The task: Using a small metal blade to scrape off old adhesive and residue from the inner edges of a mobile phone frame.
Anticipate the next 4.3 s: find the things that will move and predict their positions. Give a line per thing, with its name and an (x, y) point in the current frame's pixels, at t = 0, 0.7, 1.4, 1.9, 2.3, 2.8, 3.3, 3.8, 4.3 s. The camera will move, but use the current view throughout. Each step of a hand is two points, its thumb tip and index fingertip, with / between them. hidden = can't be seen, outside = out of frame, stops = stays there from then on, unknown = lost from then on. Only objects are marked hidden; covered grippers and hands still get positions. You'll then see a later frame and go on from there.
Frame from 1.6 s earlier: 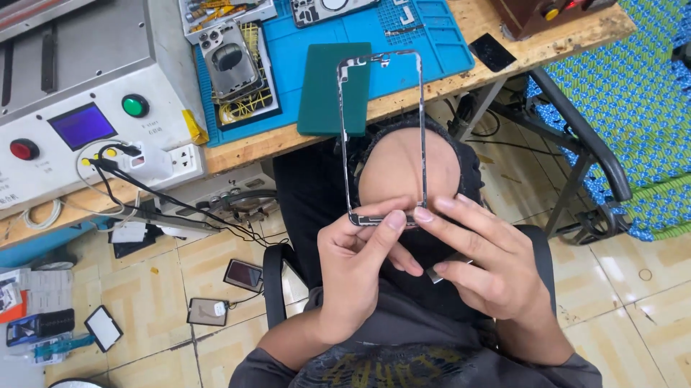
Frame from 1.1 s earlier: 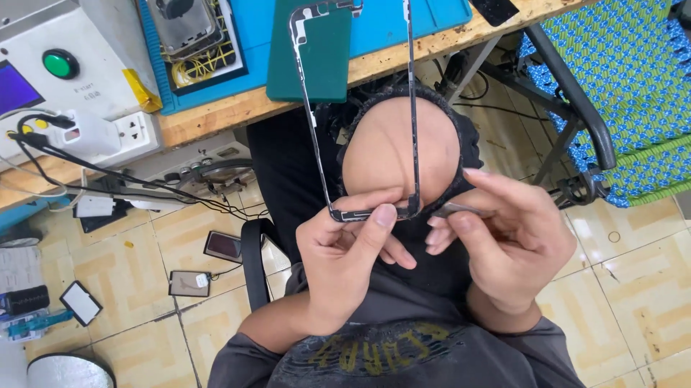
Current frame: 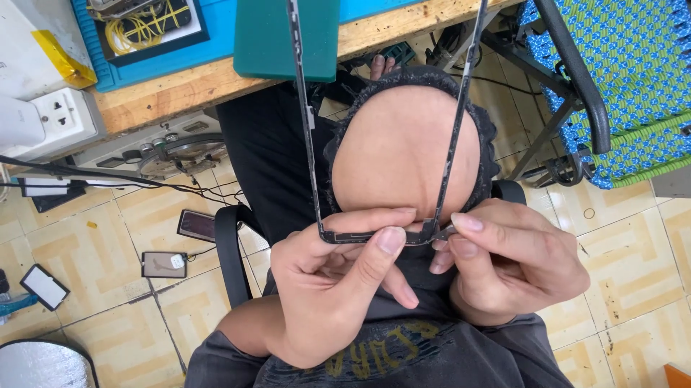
black phone bezel frame: (380, 102) (372, 95) (360, 97) (356, 97) (354, 98) (374, 94) (377, 106) (403, 123) (391, 119)
small metal blade: (448, 231) (445, 234) (442, 234) (437, 235) (445, 234) (453, 233) (485, 251) (461, 254) (456, 248)
left hand: (396, 238)/(406, 220) (397, 235)/(406, 217) (393, 236)/(404, 214) (388, 236)/(400, 214) (392, 239)/(402, 213) (399, 240)/(403, 219) (396, 239)/(410, 223) (414, 256)/(430, 245) (411, 250)/(427, 236)
right hand: (454, 231)/(470, 223) (450, 235)/(465, 227) (448, 238)/(465, 233) (444, 238)/(458, 231) (453, 239)/(465, 231) (460, 236)/(475, 227) (494, 261)/(495, 222) (472, 251)/(469, 234) (469, 247)/(471, 230)

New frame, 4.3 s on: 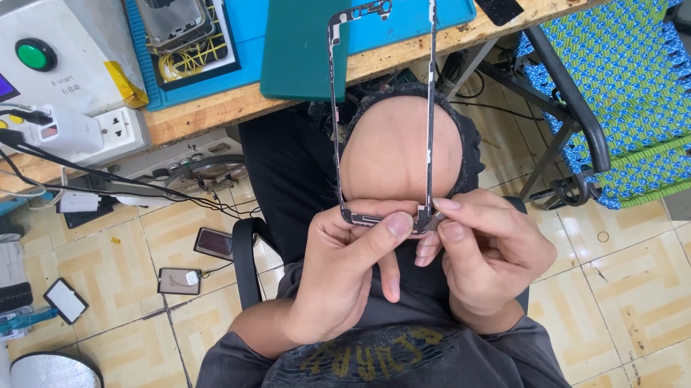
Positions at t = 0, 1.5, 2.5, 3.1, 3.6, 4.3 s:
black phone bezel frame: (383, 119) (378, 120) (342, 108) (357, 113) (341, 132) (290, 239)
small metal blade: (437, 219) (432, 224) (459, 224) (474, 222) (473, 215) (472, 203)
left hand: (401, 222)/(415, 213) (397, 217)/(419, 205) (388, 212)/(402, 195) (396, 221)/(415, 195) (404, 240)/(421, 213) (412, 249)/(416, 217)
right hand: (447, 218)/(448, 203) (435, 225)/(443, 215) (458, 223)/(409, 224) (491, 224)/(430, 215) (501, 207)/(470, 205) (453, 235)/(469, 223)

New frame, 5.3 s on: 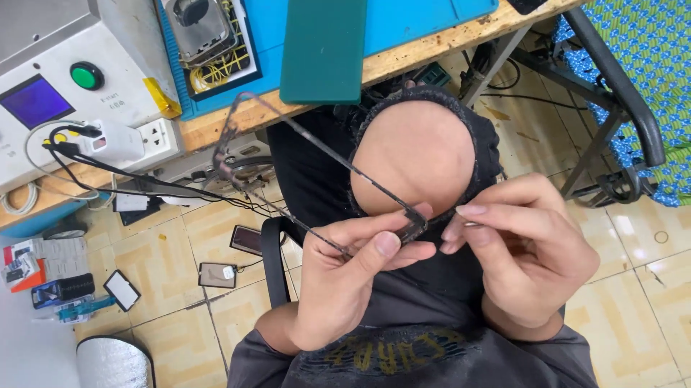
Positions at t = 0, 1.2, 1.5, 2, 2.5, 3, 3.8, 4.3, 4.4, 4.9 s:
black phone bezel frame: (311, 181) (316, 158) (316, 157) (311, 159) (318, 160) (328, 158) (338, 155) (319, 166) stops
small metal blade: (471, 224) (441, 220) (440, 220) (440, 220) (442, 222) (434, 224) (436, 223) stops
left hand: (391, 241)/(409, 214) (397, 227)/(396, 193) (398, 226)/(397, 193) (398, 226)/(395, 194) (401, 228)/(396, 194) (401, 225)/(401, 194) (394, 221)/(401, 197) (401, 229)/(402, 197) stops
right hand: (472, 219)/(470, 208) (449, 223)/(456, 208) (447, 223)/(454, 207) (448, 224)/(454, 209) (449, 225)/(458, 212) (441, 225)/(447, 209) (443, 222)/(449, 210) (449, 224)/(461, 217) (450, 225)/(461, 215) (446, 223)/(454, 214)

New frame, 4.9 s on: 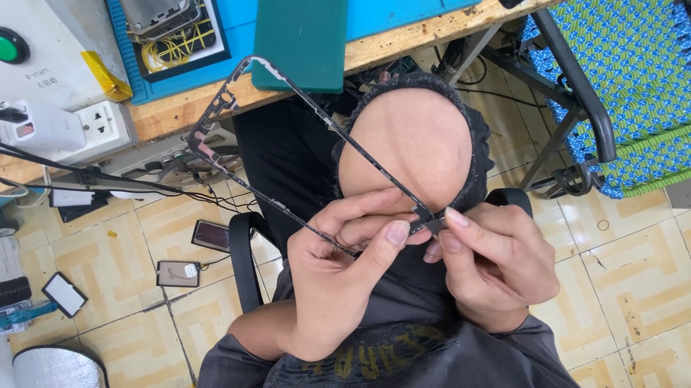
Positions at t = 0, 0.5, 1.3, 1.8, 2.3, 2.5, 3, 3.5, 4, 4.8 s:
black phone bezel frame: (306, 162) (305, 165) (308, 161) (313, 164) (312, 162) (313, 160) (317, 157) stops

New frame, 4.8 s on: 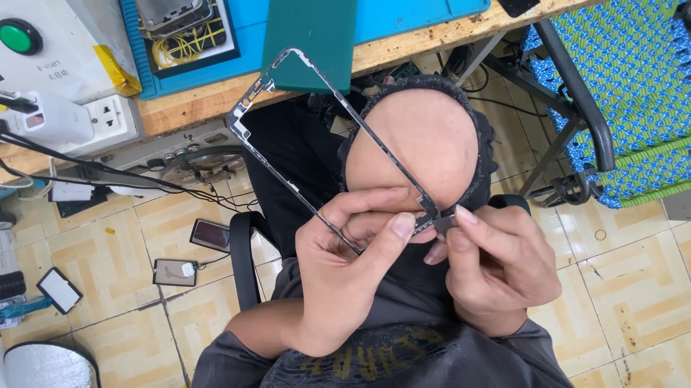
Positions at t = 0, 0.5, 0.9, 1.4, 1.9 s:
small metal blade: (446, 223) (435, 229) (455, 226) (451, 223) (431, 232)
right hand: (457, 226)/(467, 217) (446, 228)/(452, 218) (463, 226)/(472, 217) (462, 227)/(472, 218) (443, 232)/(447, 224)

